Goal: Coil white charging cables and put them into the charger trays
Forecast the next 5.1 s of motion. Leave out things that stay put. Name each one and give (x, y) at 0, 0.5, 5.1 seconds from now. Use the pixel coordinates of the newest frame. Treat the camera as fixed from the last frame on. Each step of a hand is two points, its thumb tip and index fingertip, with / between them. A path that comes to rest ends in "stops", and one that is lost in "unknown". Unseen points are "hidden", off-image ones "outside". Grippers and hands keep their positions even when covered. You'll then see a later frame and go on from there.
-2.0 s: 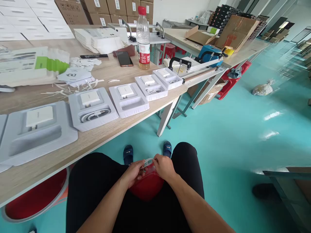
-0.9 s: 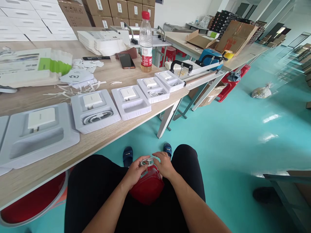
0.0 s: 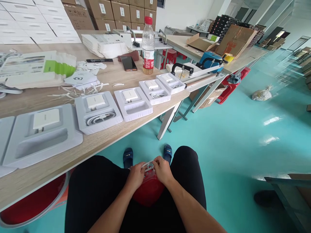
coiled white charging cable: (149, 166) (148, 164) (129, 109)
left hand: (148, 165)/(150, 165) (148, 161)/(151, 161) (26, 131)/(36, 111)

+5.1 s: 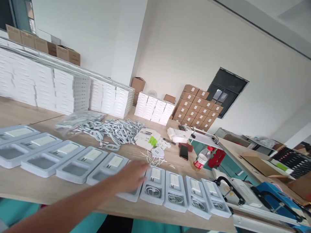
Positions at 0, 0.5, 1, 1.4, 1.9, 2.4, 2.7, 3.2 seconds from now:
coiled white charging cable: hidden (113, 130) (158, 220) outside outside outside outside outside
left hand: (142, 178)/(149, 170) (119, 132)/(117, 132) (160, 213)/(156, 223) outside outside outside outside outside

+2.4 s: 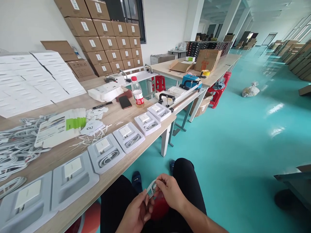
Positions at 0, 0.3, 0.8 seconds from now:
left hand: (148, 187)/(147, 202) (148, 187)/(146, 204) (147, 196)/(147, 196)
right hand: (155, 179)/(156, 185) (158, 185)/(156, 183) (158, 185)/(150, 186)

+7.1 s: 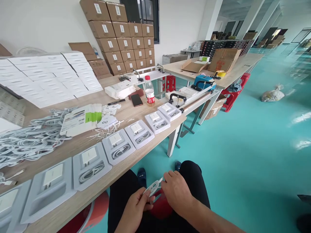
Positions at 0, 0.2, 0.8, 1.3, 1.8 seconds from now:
left hand: (153, 189)/(153, 198) (152, 188)/(153, 200) (151, 188)/(153, 202) (150, 197)/(151, 206) (153, 193)/(154, 201)
right hand: (164, 185)/(165, 190) (161, 186)/(161, 190) (156, 183)/(158, 189) (163, 185)/(157, 175) (158, 187)/(153, 187)

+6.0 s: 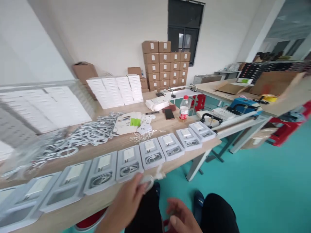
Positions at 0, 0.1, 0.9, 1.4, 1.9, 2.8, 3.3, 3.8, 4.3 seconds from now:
coiled white charging cable: (148, 182) (167, 196) (177, 208) (173, 211) (173, 212) (172, 217) (169, 214) (168, 211) (170, 207)
left hand: (147, 181)/(143, 185) (170, 197)/(165, 206) (177, 213)/(175, 232) (173, 202)/(171, 218) (173, 204)/(176, 218) (173, 213)/(170, 222) (175, 213)/(169, 223) (171, 206)/(171, 217) (173, 207)/(175, 212)
right hand: (170, 218)/(167, 202) (178, 203)/(174, 193) (191, 203)/(193, 181) (187, 206)/(185, 211) (184, 203)/(181, 210) (178, 218)/(174, 200) (182, 212)/(178, 212) (179, 213)/(178, 219) (176, 205)/(176, 211)

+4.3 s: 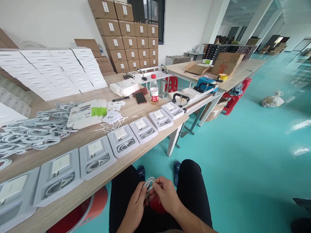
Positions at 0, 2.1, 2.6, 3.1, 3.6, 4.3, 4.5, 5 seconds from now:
coiled white charging cable: (149, 186) (12, 215) stops
coiled white charging cable: (5, 164) hidden outside (118, 183) (159, 190) (158, 183) (157, 183) (155, 189)
left hand: (149, 185)/(152, 188) outside outside (119, 184)/(117, 184) (153, 185)/(154, 198) (154, 183)/(152, 195) (154, 184)/(153, 198) (155, 194)/(155, 191)

